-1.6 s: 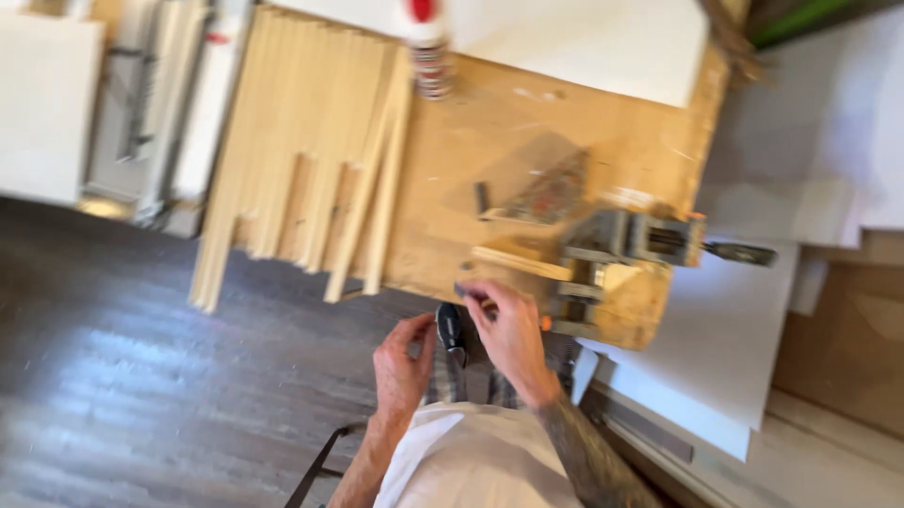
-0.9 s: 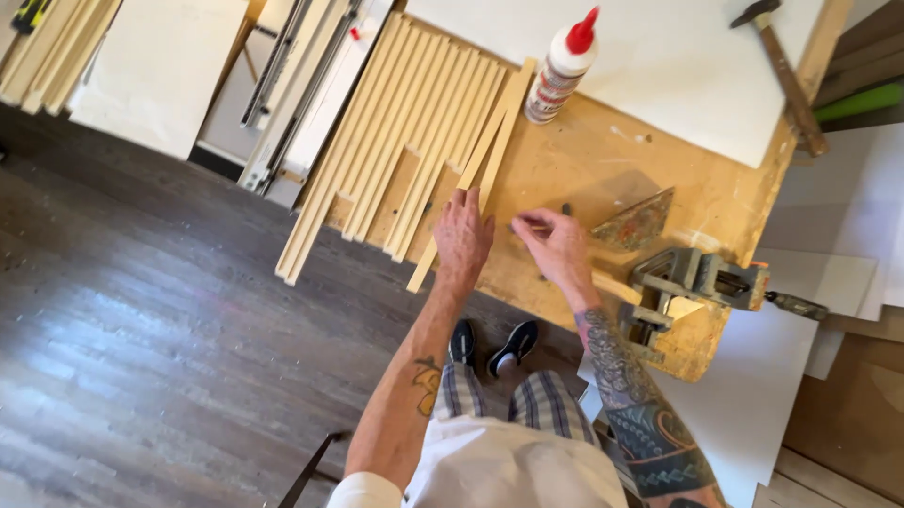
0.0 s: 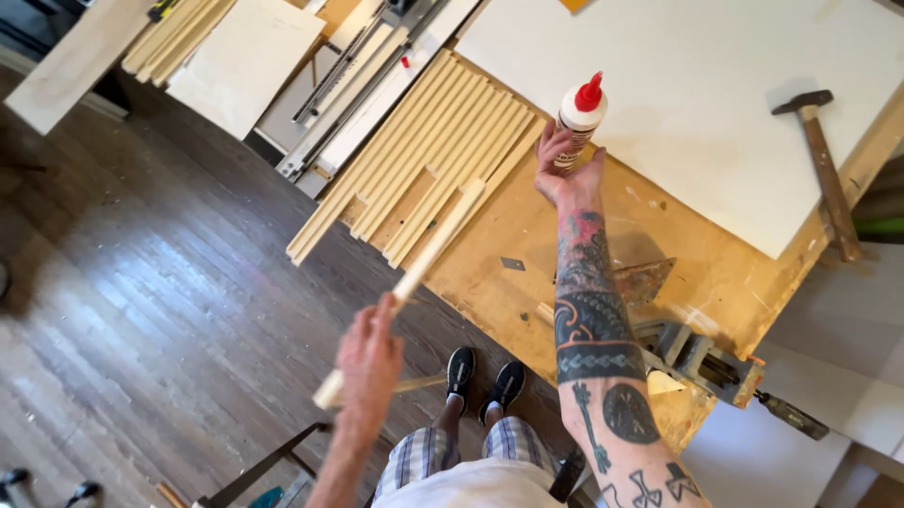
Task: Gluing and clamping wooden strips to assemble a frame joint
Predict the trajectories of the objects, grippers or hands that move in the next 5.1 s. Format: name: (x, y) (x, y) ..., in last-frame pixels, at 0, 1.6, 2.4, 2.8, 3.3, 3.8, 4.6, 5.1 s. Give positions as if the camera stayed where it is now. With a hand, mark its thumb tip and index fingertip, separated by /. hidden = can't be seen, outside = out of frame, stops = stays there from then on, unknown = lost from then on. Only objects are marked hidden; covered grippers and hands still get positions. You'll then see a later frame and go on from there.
white glue bottle with red nozzle: (578, 123) hidden (785, 300) (759, 293) (759, 297) (757, 296) (599, 185) (567, 188)
L-shaped wooden frame piece: (405, 289) (392, 345) (376, 394) (389, 413) (399, 418) (398, 420) (362, 421) (345, 409)
left hand: (389, 336)/(390, 295) (422, 338)/(386, 348) (390, 389)/(351, 394) (398, 412)/(360, 410) (404, 415)/(363, 415) (405, 416)/(365, 416) (381, 421)/(343, 425) (366, 417)/(332, 419)

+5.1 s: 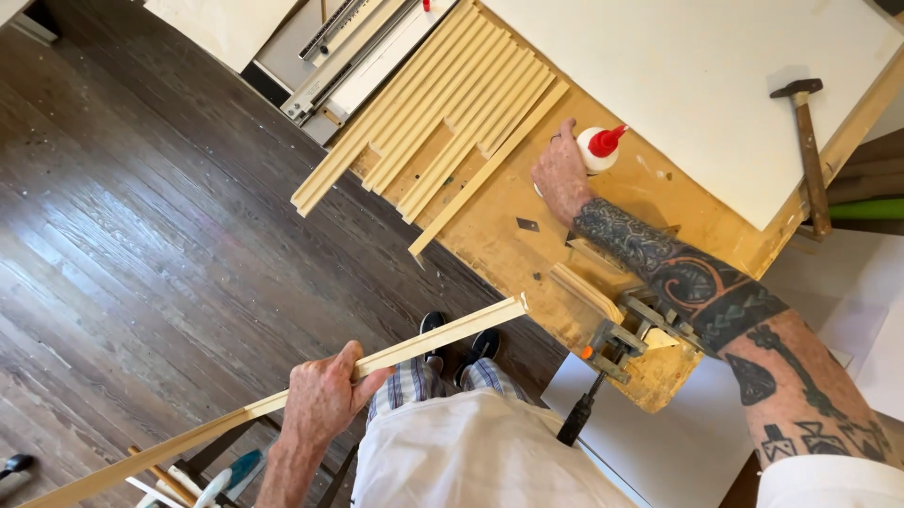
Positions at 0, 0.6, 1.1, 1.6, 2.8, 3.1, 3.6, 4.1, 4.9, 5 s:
L-shaped wooden frame piece: (386, 358) (399, 341) (415, 346) (425, 348) stops
left hand: (388, 371)/(350, 374) (394, 360)/(356, 365) (411, 367)/(371, 364) (417, 369)/(379, 365) stops
right hand: (570, 178)/(570, 171) (611, 288)/(578, 268) (634, 340)/(603, 325) (655, 337)/(621, 328) (655, 341)/(614, 331) (659, 353)/(616, 346) (667, 380)/(622, 349) (668, 380)/(606, 336) (678, 382)/(614, 335) (681, 386)/(615, 342)

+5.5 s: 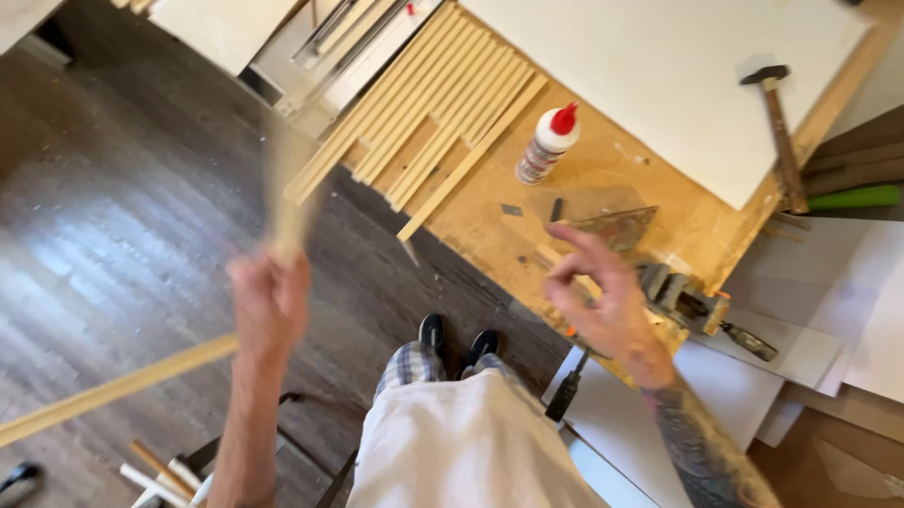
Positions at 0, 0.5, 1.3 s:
L-shaped wooden frame piece: (287, 240) outside (390, 281)
left hand: (286, 254)/(300, 289) outside (373, 282)/(396, 264)
right hand: (548, 282)/(551, 220) (449, 295)/(489, 223) (529, 242)/(562, 187)

